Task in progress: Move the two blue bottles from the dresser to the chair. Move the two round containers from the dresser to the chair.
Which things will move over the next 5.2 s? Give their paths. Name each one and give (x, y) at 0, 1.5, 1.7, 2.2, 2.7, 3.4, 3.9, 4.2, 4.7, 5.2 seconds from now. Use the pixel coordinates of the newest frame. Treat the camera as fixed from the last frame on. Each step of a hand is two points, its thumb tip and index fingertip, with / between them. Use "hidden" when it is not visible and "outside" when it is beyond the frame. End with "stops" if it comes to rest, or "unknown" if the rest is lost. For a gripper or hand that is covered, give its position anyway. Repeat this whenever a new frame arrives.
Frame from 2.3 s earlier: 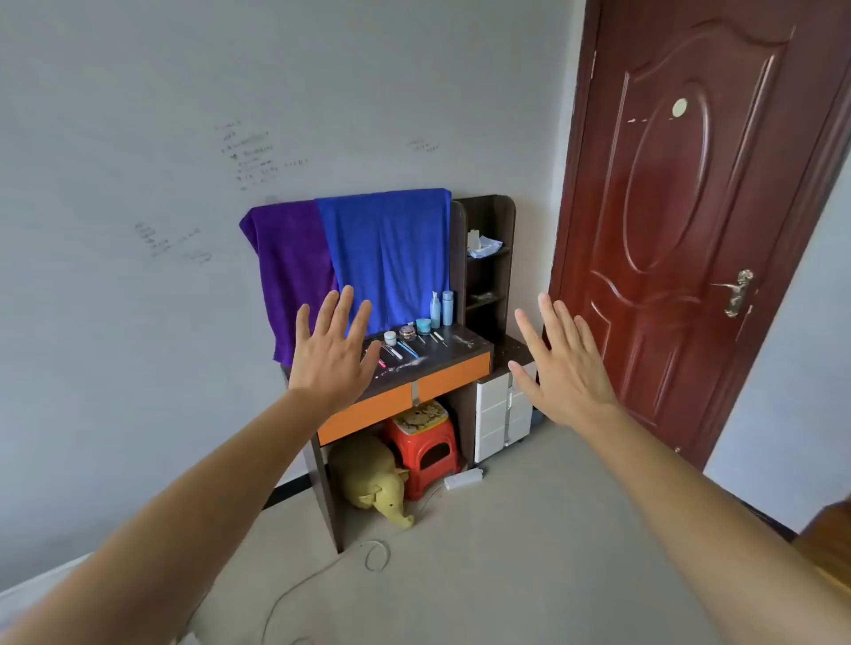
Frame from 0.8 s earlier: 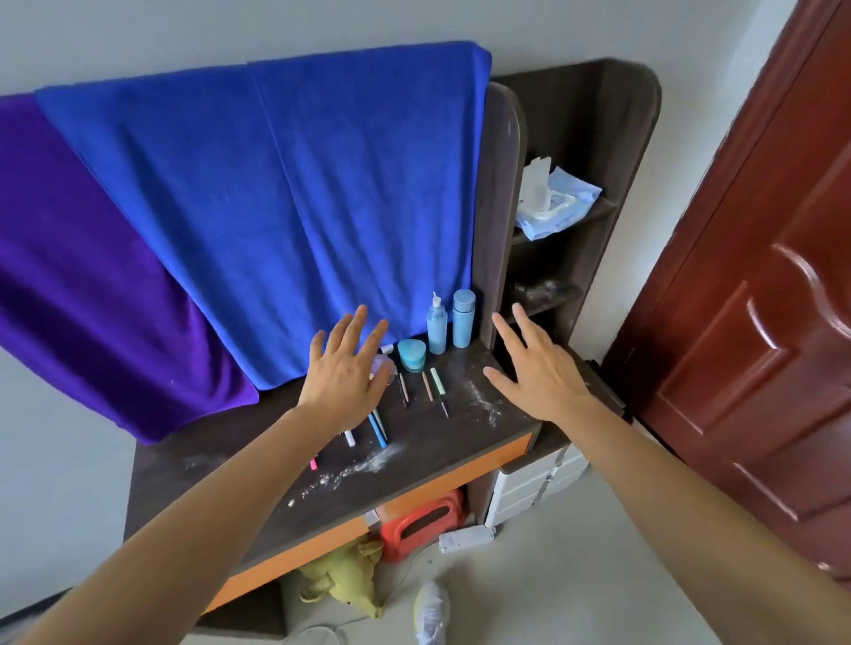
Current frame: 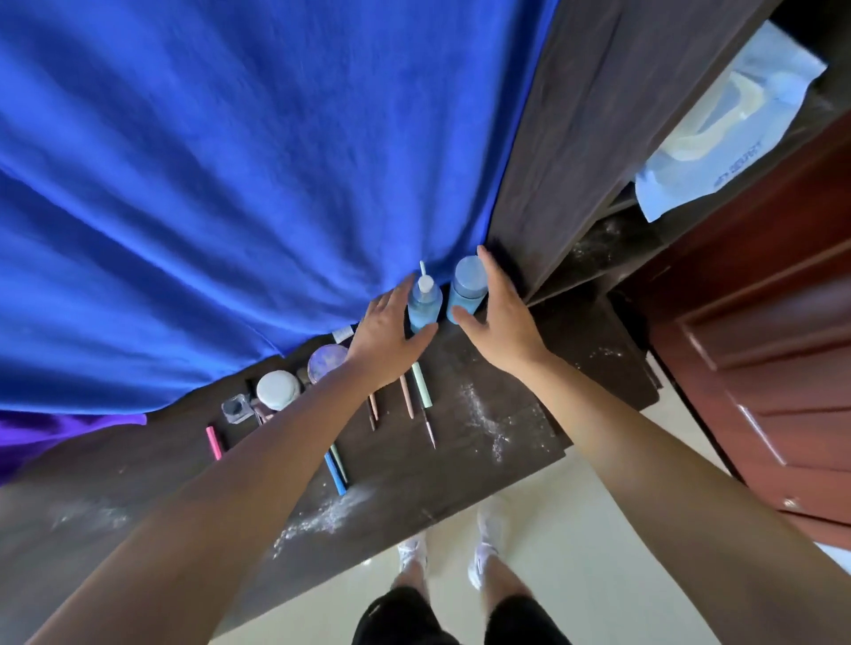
blue pump bottle: (424, 303) outside outside outside outside outside outside outside stops
blue bottle with round cap: (467, 287) outside outside outside outside outside outside outside stops
left hand: (431, 326)/(408, 277) outside outside outside outside outside outside outside outside unknown
right hand: (456, 308)/(483, 252) outside unknown

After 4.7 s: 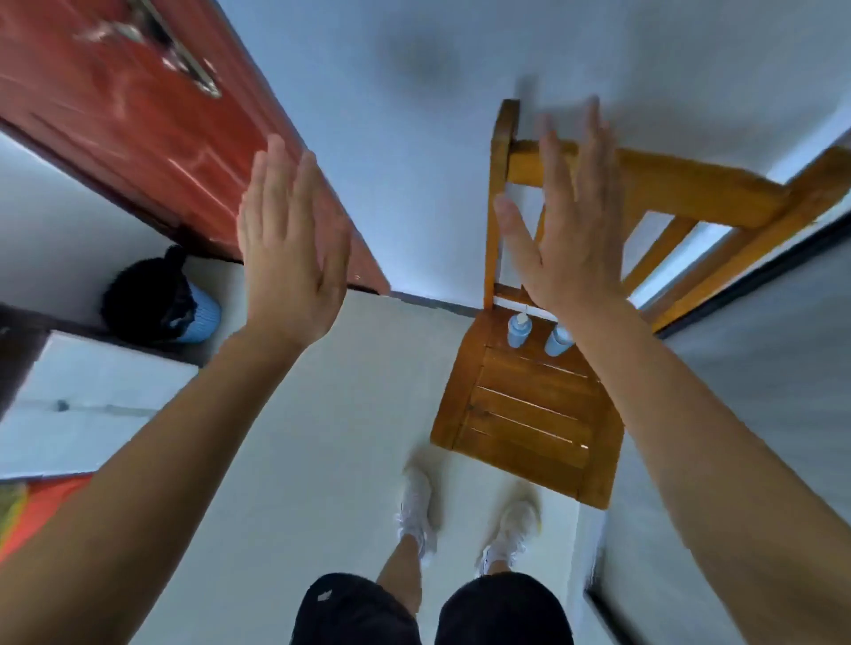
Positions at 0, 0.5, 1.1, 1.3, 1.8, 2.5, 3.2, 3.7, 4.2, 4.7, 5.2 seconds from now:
round purple jar with rose-gold lid: hidden outside outside outside outside outside outside outside outside outside (380, 322)
round teal jar: hidden outside outside outside outside outside outside outside outside outside (537, 426)
left hand: (335, 218)/(301, 159) outside outside outside outside outside outside outside outside outside/(66, 533) (405, 358)/(392, 278)
right hand: (502, 186)/(553, 116) outside outside outside outside outside outside outside outside outside (480, 430)/(576, 403)

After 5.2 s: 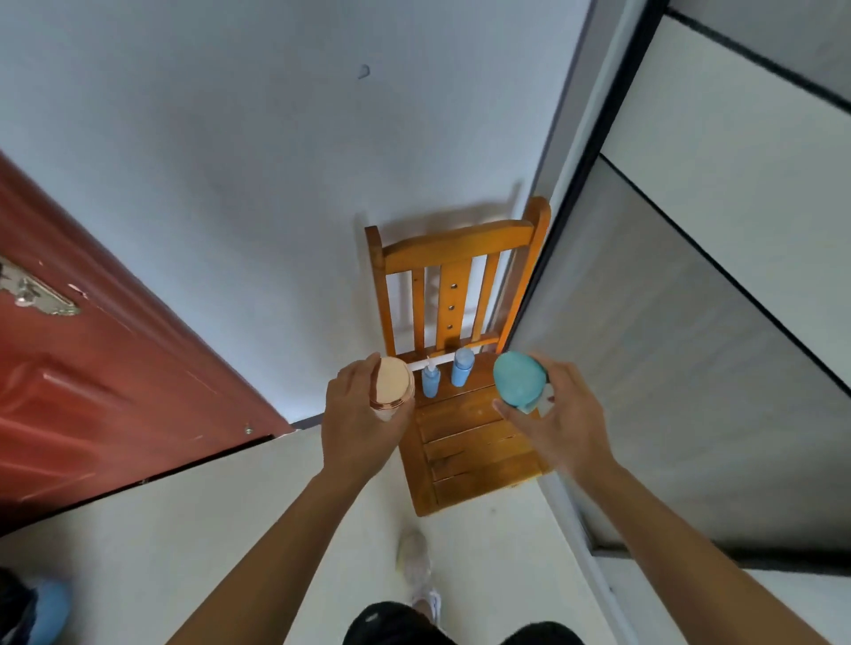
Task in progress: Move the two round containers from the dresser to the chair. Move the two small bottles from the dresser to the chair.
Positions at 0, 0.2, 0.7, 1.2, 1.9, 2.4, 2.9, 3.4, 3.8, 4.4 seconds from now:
round purple jar with rose-gold lid: (390, 383) (397, 366) (410, 397) stops
round teal jar: (519, 380) (512, 354) (483, 375) stops
left hand: (415, 400)/(376, 354) (416, 378)/(383, 343) (425, 399)/(403, 382) (427, 404)/(405, 385) (291, 332)/(241, 303) unknown
right hand: (493, 404)/(527, 356) (489, 373)/(523, 341) (467, 384)/(487, 364) (472, 387)/(490, 366) (394, 274)/(410, 219) unknown

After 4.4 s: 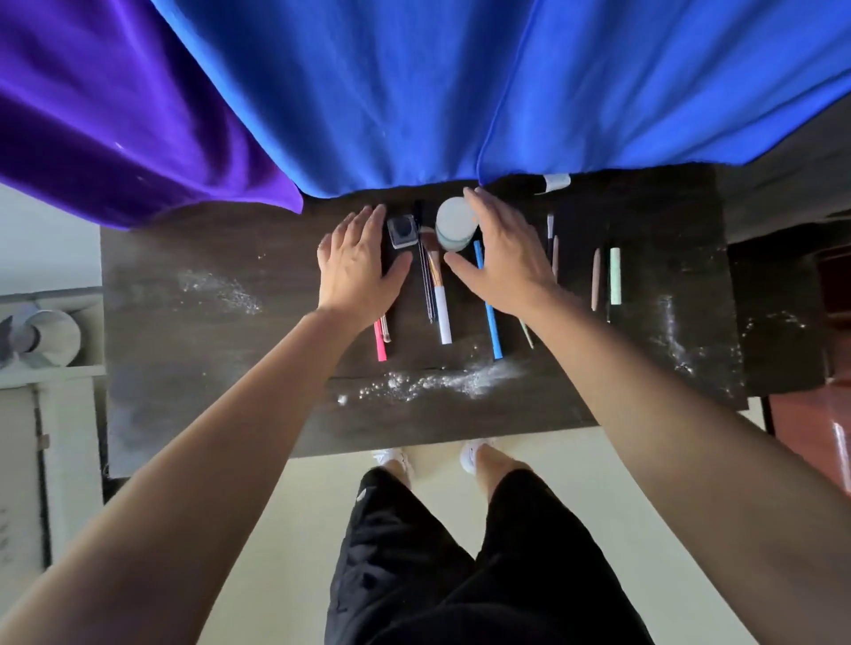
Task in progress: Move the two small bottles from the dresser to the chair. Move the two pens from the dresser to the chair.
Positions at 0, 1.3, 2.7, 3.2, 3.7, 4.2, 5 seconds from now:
small square glass bottle with black cap: (402, 230) outside outside outside outside outside outside
small jar with white lid: (456, 222) outside outside outside outside outside outside
left hand: (405, 252)/(376, 206) outside outside outside outside outside unknown
right hand: (450, 254)/(474, 191) outside outside outside outside outside unknown

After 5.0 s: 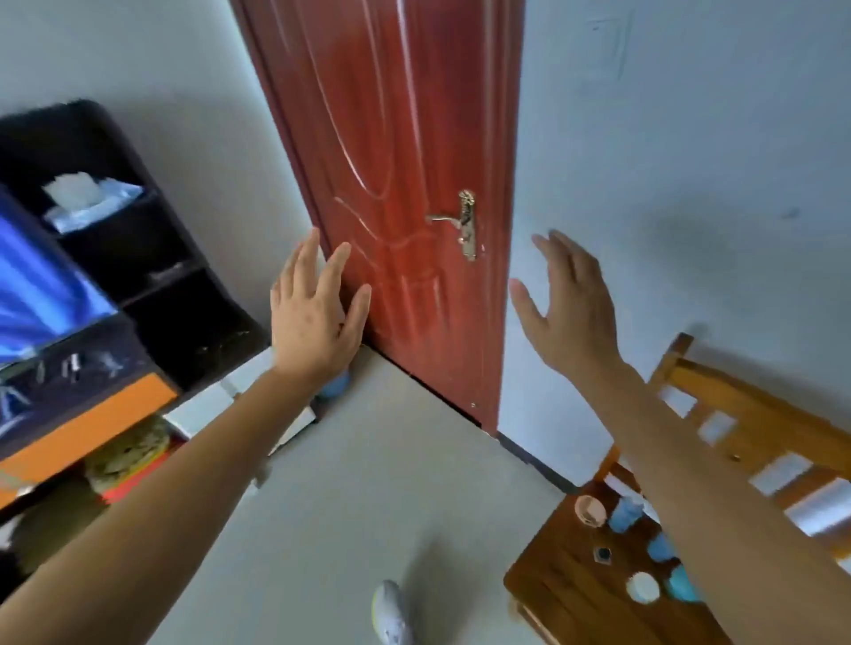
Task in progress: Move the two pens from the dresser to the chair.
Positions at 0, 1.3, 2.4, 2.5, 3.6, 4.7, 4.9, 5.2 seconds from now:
pink and black pens: outside outside outside outside outside outside outside (150, 376)
white-handled makeup brush and thin black brush: outside outside outside outside outside outside (56, 374) (211, 443)
left hand: (361, 290)/(340, 250) outside outside outside outside outside (32, 358)/(15, 351) (182, 397)/(174, 387)
right hand: (517, 279)/(537, 240) outside outside outside outside outside (68, 387)/(82, 398) (225, 452)/(225, 469)

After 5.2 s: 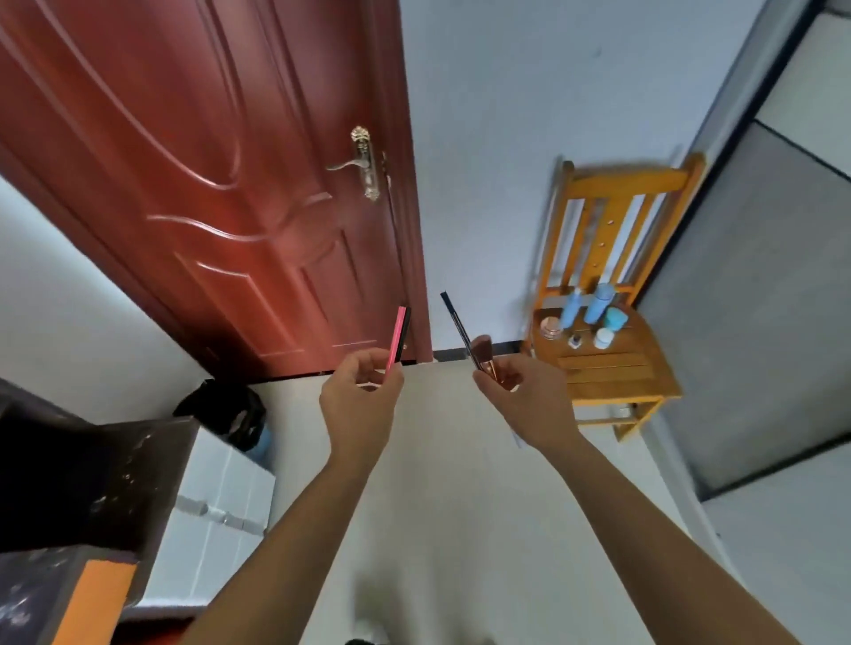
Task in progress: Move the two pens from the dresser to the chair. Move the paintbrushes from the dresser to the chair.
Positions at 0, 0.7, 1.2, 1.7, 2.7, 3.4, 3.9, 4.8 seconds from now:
pink and black pens: (398, 339) (606, 228) (586, 303) (566, 345) (632, 242) hidden hidden hidden
white-handled makeup brush and thin black brush: (481, 359) (669, 246) (632, 316) (599, 353) (652, 240) hidden hidden hidden
left hand: (397, 366)/(393, 357) (603, 245)/(601, 235) (591, 300)/(587, 304) (570, 344)/(565, 343) (565, 161)/(546, 141) (431, 338)/(352, 336) outside outside
right hand: (477, 372)/(485, 386) (662, 255)/(667, 262) (632, 309)/(634, 318) (594, 343)/(598, 349) (637, 156)/(651, 133) (456, 236)/(419, 173) (119, 621)/(22, 575) outside

